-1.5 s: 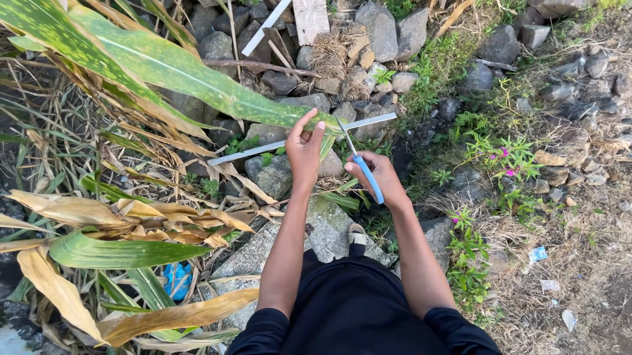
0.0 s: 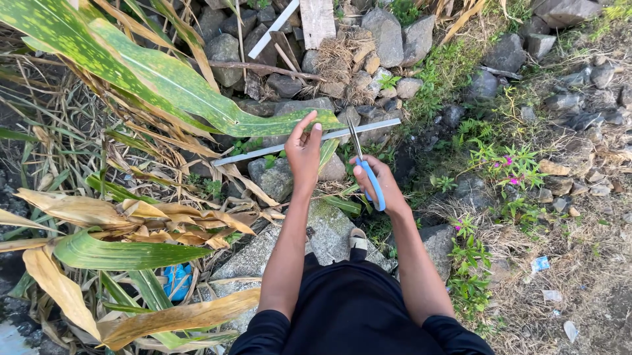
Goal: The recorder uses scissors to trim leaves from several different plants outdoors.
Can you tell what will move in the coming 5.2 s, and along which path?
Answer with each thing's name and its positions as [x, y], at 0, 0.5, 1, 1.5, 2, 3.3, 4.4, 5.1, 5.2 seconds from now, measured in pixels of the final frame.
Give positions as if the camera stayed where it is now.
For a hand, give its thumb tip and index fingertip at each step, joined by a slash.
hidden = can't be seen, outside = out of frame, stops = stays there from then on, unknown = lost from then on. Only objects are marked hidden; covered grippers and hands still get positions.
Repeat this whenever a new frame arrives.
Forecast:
blue-handled scissors: [362, 165] [352, 160] [352, 165] [347, 160] [345, 164] [340, 164] stops
long green speckled corn leaf: [207, 103] [213, 101] [207, 94] [203, 82] [204, 102] [202, 78] [206, 102] [211, 97] [208, 92]
left hand: [320, 126]/[315, 111] [336, 131]/[326, 116] [314, 125]/[311, 115] [314, 130]/[309, 117] [321, 127]/[310, 112] [311, 131]/[305, 120] [323, 132]/[315, 119] [320, 132]/[318, 119] [316, 131]/[314, 118]
right hand: [353, 168]/[350, 165] [341, 161]/[339, 157] [339, 172]/[341, 164] [335, 165]/[337, 164] [334, 166]/[333, 162] [328, 170]/[331, 166] [324, 164]/[321, 162] [327, 157]/[323, 160] [328, 159]/[324, 159]

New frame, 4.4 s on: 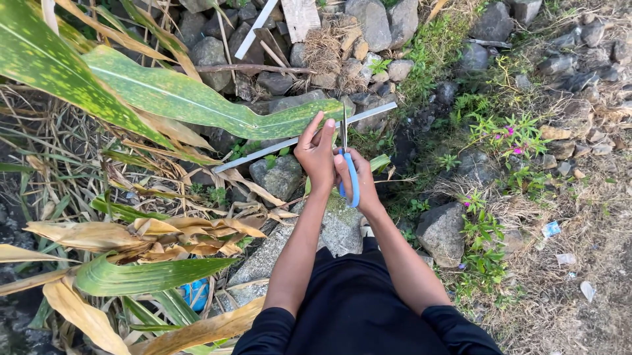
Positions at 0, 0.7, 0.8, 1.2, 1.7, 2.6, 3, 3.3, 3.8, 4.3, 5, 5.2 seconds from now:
blue-handled scissors: [347, 156] [347, 152] [348, 153] [343, 157] [344, 156] [344, 171] [356, 173] [353, 170] [359, 169] [349, 164] [357, 159] [351, 156]
long green speckled corn leaf: [207, 108] [212, 103] [207, 98] [193, 92] [201, 77] [208, 79] [209, 80] [209, 80] [213, 79] [209, 81] [203, 80] [202, 77]
left hand: [330, 124]/[320, 113] [327, 125]/[322, 112] [322, 125]/[318, 112] [309, 121]/[304, 109] [310, 118]/[306, 110] [275, 140]/[295, 134] [278, 136]/[296, 129] [283, 136]/[300, 131] [285, 135]/[304, 130] [288, 135]/[305, 133] [304, 131]/[298, 114] [305, 131]/[300, 113]
right hand: [336, 157]/[332, 155] [337, 150]/[333, 153] [339, 152]/[334, 152] [332, 160]/[331, 157] [332, 161]/[331, 157] [338, 186]/[339, 180] [352, 187]/[347, 182] [349, 184]/[346, 177] [355, 185]/[353, 177] [345, 183]/[342, 170] [351, 170]/[349, 165] [343, 166]/[343, 161]

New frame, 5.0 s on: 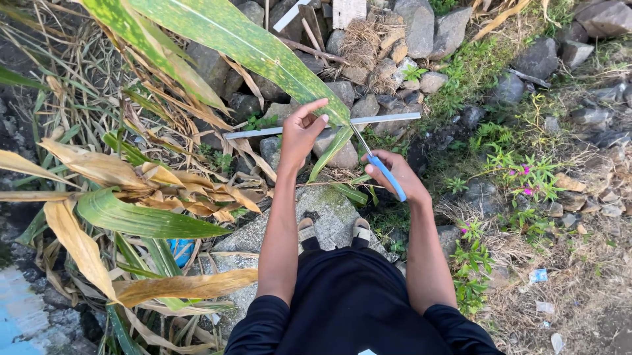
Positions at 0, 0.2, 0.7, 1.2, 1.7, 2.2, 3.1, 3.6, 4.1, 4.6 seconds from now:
blue-handled scissors: [373, 160] [368, 155] [358, 149] [357, 149] [358, 165] [345, 166] [352, 160] [357, 166] [372, 153] [356, 155]
left hand: [328, 119]/[326, 100] [329, 119]/[329, 100] [329, 120]/[327, 100] [320, 121]/[321, 102] [319, 122]/[324, 106] [293, 108]/[313, 117] [298, 111]/[321, 120] [302, 113]/[323, 116] [320, 115]/[325, 106] [310, 110]/[324, 105]
right hand: [364, 169]/[363, 163] [358, 163]/[358, 158] [346, 156]/[347, 150] [345, 152]/[344, 151] [348, 172]/[349, 164] [336, 180]/[337, 169] [346, 175]/[345, 168] [351, 180]/[351, 175] [361, 162]/[362, 156] [345, 162]/[345, 156]

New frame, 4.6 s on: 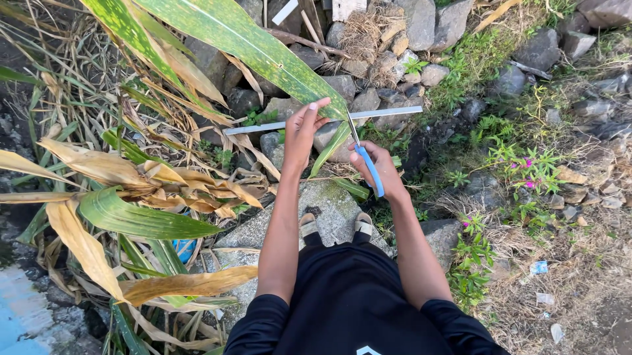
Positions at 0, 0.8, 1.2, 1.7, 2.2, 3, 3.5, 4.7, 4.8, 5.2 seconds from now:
blue-handled scissors: [360, 150] [362, 147] [361, 147] [359, 146] [364, 141] [396, 144] [429, 178] [613, 311] [620, 324] [622, 337]
long green speckled corn leaf: [252, 43] [251, 45] [250, 45] [246, 45] [242, 46] [229, 38] [190, 29] hidden hidden hidden
left hand: [314, 104]/[328, 99] [315, 103]/[330, 99] [314, 105]/[331, 101] [312, 106]/[330, 102] [311, 106]/[329, 103] [325, 107]/[331, 93] [363, 125]/[372, 118] [604, 196]/[603, 199] [619, 208]/[618, 213] outside
right hand: [349, 157]/[349, 150] [349, 152]/[348, 148] [349, 151]/[347, 148] [349, 150]/[346, 148] [353, 144]/[351, 145] [386, 143]/[383, 149] [419, 172]/[415, 184] [608, 299]/[593, 297] [614, 312]/[602, 309] [623, 322]/[606, 320]

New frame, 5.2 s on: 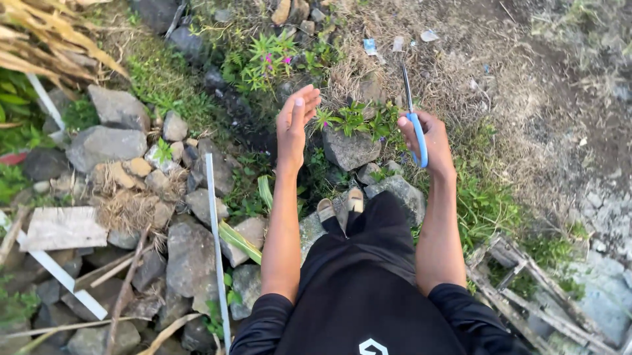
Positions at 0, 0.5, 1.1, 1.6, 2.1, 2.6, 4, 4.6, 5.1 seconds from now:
blue-handled scissors: [413, 117] [441, 108] outside outside outside outside outside outside outside
left hand: [299, 98]/[310, 86] [332, 71]/[343, 63] outside outside outside outside outside outside outside
right hand: [399, 119]/[399, 119] [429, 107]/[428, 110] outside outside outside outside outside outside outside

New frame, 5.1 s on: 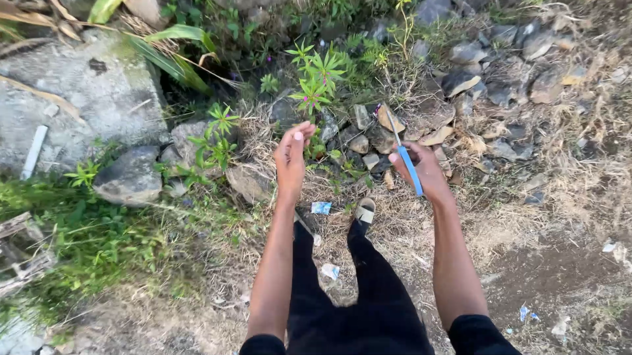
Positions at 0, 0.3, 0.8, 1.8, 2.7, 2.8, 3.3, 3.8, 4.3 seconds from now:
blue-handled scissors: [402, 151] [363, 125] [341, 107] [332, 118] [320, 119] [319, 118] [330, 131] [327, 120] [354, 128]
left hand: [298, 133]/[308, 123] [298, 114]/[303, 108] [302, 105]/[306, 100] [308, 103]/[311, 98] [303, 111]/[300, 101] [302, 112]/[299, 103] [304, 109]/[303, 103] [307, 110]/[306, 104] [308, 113]/[310, 107]
right hand: [390, 159]/[392, 148] [354, 132]/[358, 123] [333, 111]/[338, 109] [323, 118]/[329, 121] [313, 122]/[316, 125] [311, 121]/[315, 124] [322, 133]/[325, 136] [320, 120]/[323, 126] [346, 129]/[348, 132]

